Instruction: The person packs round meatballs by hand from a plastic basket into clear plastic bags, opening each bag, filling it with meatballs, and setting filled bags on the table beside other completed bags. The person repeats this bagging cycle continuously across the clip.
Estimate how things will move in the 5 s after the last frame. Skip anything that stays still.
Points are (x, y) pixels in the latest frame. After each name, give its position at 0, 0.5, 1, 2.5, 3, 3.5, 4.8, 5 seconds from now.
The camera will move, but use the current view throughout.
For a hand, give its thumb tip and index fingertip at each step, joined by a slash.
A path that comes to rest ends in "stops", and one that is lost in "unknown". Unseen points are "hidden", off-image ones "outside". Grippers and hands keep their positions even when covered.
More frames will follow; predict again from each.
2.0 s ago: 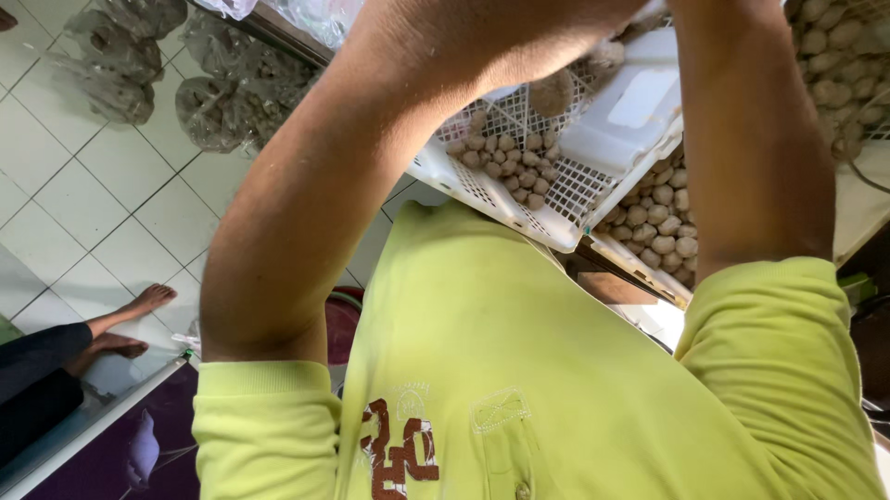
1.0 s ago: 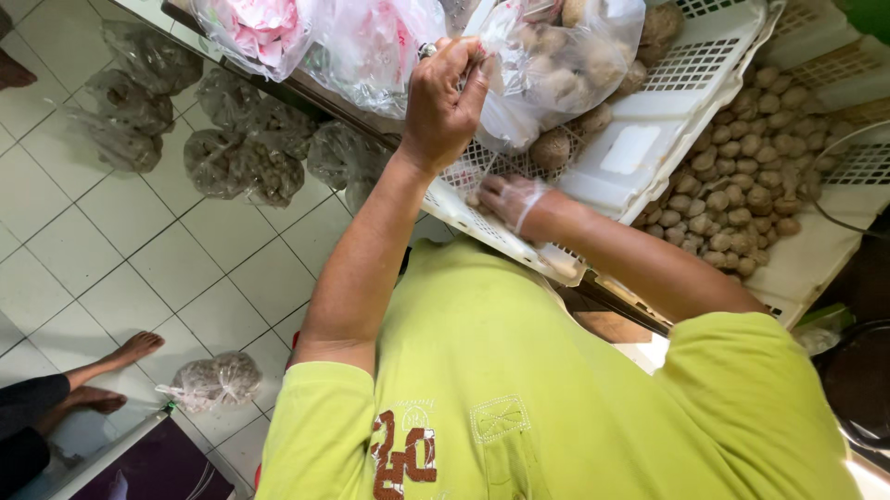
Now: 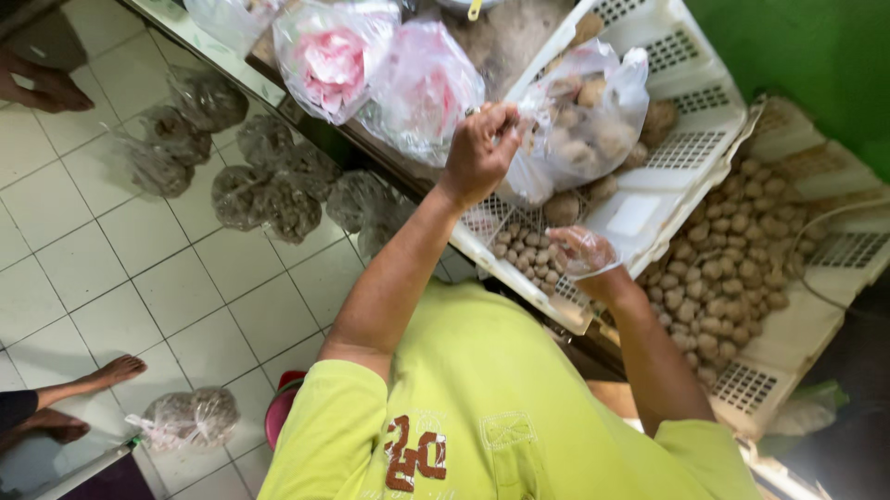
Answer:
clear plastic bag of meatballs: (577, 122) (577, 126) (585, 133) (551, 183) hidden hidden (573, 165) (570, 170)
left hand: (520, 127)/(517, 124) (512, 127)/(510, 122) (514, 131)/(511, 134) (492, 148)/(480, 173) unknown
right hand: (553, 250)/(551, 234) (544, 255)/(542, 240) (549, 246)/(534, 231) (519, 271)/(515, 254) (506, 257)/(510, 269) (515, 246)/(506, 256) (616, 214)/(613, 208) (587, 228)/(581, 220)

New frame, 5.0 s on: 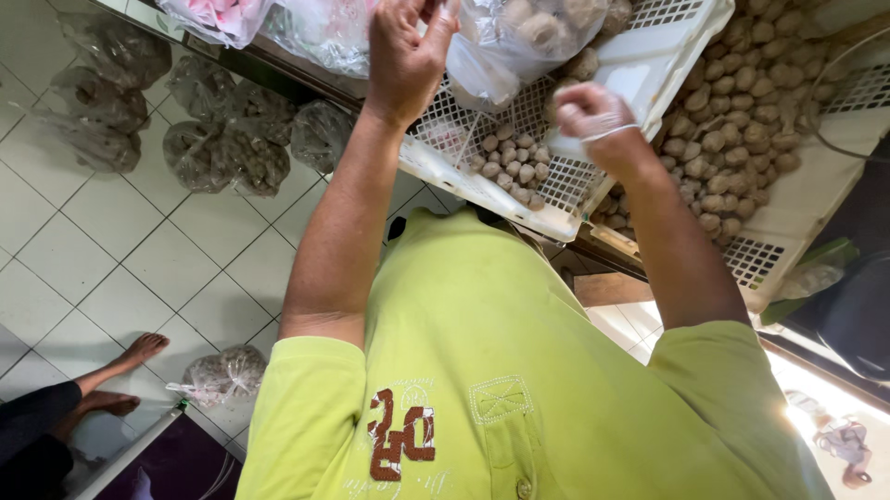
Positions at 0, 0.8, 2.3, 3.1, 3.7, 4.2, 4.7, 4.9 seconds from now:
clear plastic bag of meatballs: (526, 39) (513, 53) outside outside outside (524, 27) (494, 127) (498, 128)
left hand: outside/(463, 2) (439, 9)/(448, 31) (456, 58)/(464, 59) (491, 112)/(498, 102) (492, 8)/outside (438, 66)/outside (430, 219)/(441, 194) (431, 215)/(418, 156)
right hand: (563, 113)/(556, 104) (490, 160)/(501, 147) (582, 145)/(572, 135) (529, 53)/(552, 9) outside outside (561, 256)/(539, 223) (607, 186)/(585, 144)

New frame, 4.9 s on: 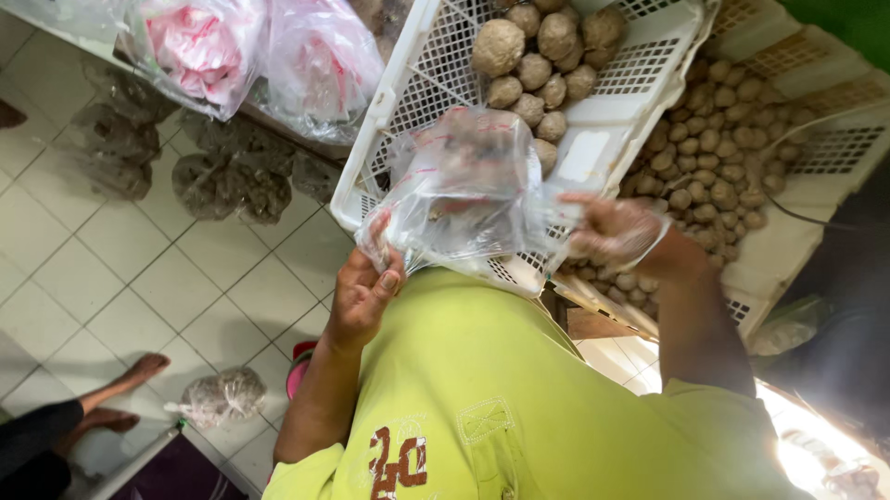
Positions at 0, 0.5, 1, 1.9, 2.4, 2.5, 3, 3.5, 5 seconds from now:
clear plastic bag of meatballs: (466, 192) (462, 190) (462, 190) (452, 177) (457, 186) (447, 184) (453, 191) (457, 189) (452, 183)
large round meatball: hidden hidden hidden (488, 268) (537, 199) (523, 218) (525, 196) (554, 184) hidden
left hand: (397, 276)/(388, 218) (410, 288)/(399, 228) (414, 290)/(410, 229) (411, 283)/(422, 214) (417, 295)/(430, 227) (422, 293)/(434, 222) (411, 291)/(424, 213) (411, 292)/(422, 213) (442, 289)/(459, 208)
right hand: (573, 245)/(553, 203) (539, 119)/(536, 86) (500, 100)/(496, 91) (497, 272)/(450, 250) (528, 199)/(528, 150) (516, 220)/(498, 176) (521, 190)/(512, 152) (576, 188)/(524, 166) (557, 186)/(524, 166)

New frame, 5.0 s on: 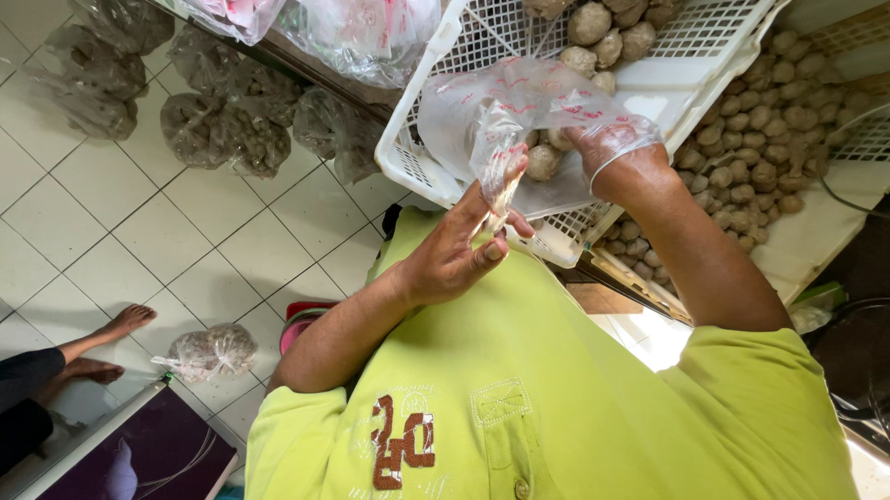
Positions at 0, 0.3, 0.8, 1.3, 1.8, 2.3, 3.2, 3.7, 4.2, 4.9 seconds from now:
left hand: (503, 247)/(519, 162) (516, 247)/(535, 161) (506, 239)/(523, 157) (501, 230)/(522, 143) (486, 229)/(509, 145) (467, 229)/(487, 141) (453, 239)/(472, 148) (449, 242)/(466, 153) (461, 229)/(489, 143) (428, 215)/(449, 135)
right hand: (598, 152)/(563, 128) (577, 155)/(549, 129) (581, 185)/(538, 161) (570, 189)/(529, 145) (566, 174)/(541, 113) (565, 141)/(527, 106) (509, 149)/(519, 131) (493, 166)/(502, 124) (485, 168)/(482, 130) outside

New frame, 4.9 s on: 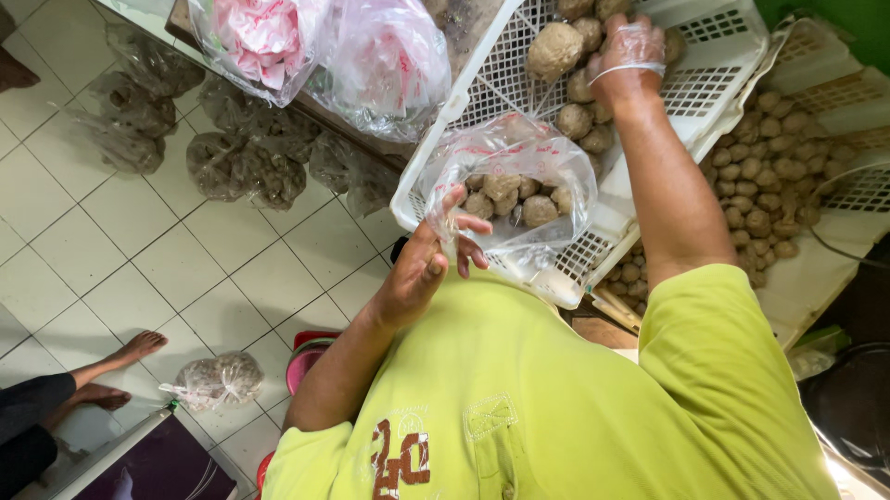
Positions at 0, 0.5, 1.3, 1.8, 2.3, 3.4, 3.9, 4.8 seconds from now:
large round meatball: hidden (660, 188) (651, 221) (641, 222) (635, 230) (644, 223) (557, 234) hidden
left hand: (435, 264)/(456, 188) (435, 242)/(471, 178) (422, 216)/(450, 154) (416, 216)/(433, 155) (407, 219)/(420, 163) (438, 226)/(455, 166) (442, 269)/(464, 198) (424, 273)/(447, 205)
right hand: (590, 52)/(609, 18) (680, 178)/(673, 153) (666, 213)/(660, 187) (655, 218)/(644, 191) (647, 228)/(636, 200) (647, 211)/(657, 192) (546, 236)/(536, 212) (556, 138)/(576, 97)

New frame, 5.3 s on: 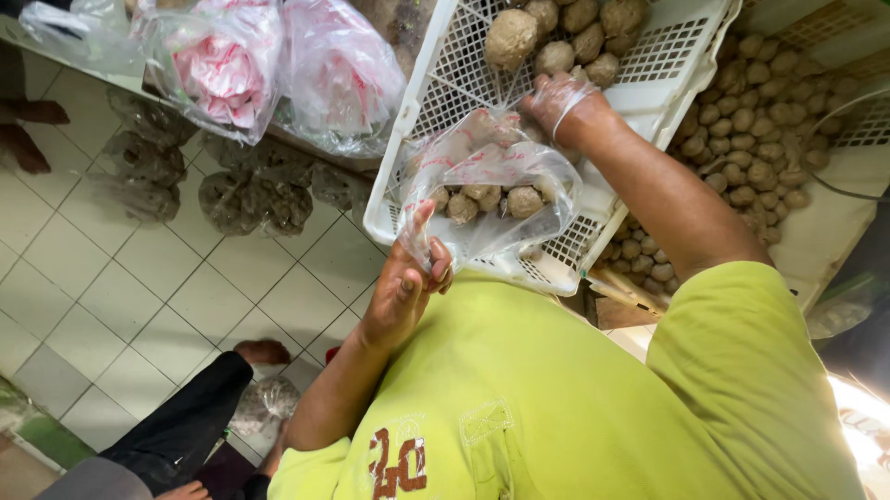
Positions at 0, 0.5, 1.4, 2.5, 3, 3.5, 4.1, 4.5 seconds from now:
clear plastic bag of meatballs: (489, 192) (467, 197) (480, 189) (479, 177) (602, 98) (579, 65) stops
left hand: (406, 280)/(431, 203) (404, 273)/(425, 201) (412, 277)/(437, 202) (471, 238)/(484, 210) (583, 75)/(594, 82) (633, 140)/(632, 134) (347, 169)/(344, 160) (247, 96)/(242, 76)
right hand: (551, 122)/(534, 108) (518, 146)/(519, 147) (443, 212)/(447, 204) (543, 171)/(564, 120) outside outside (695, 166)/(723, 148) (561, 208)/(574, 191)

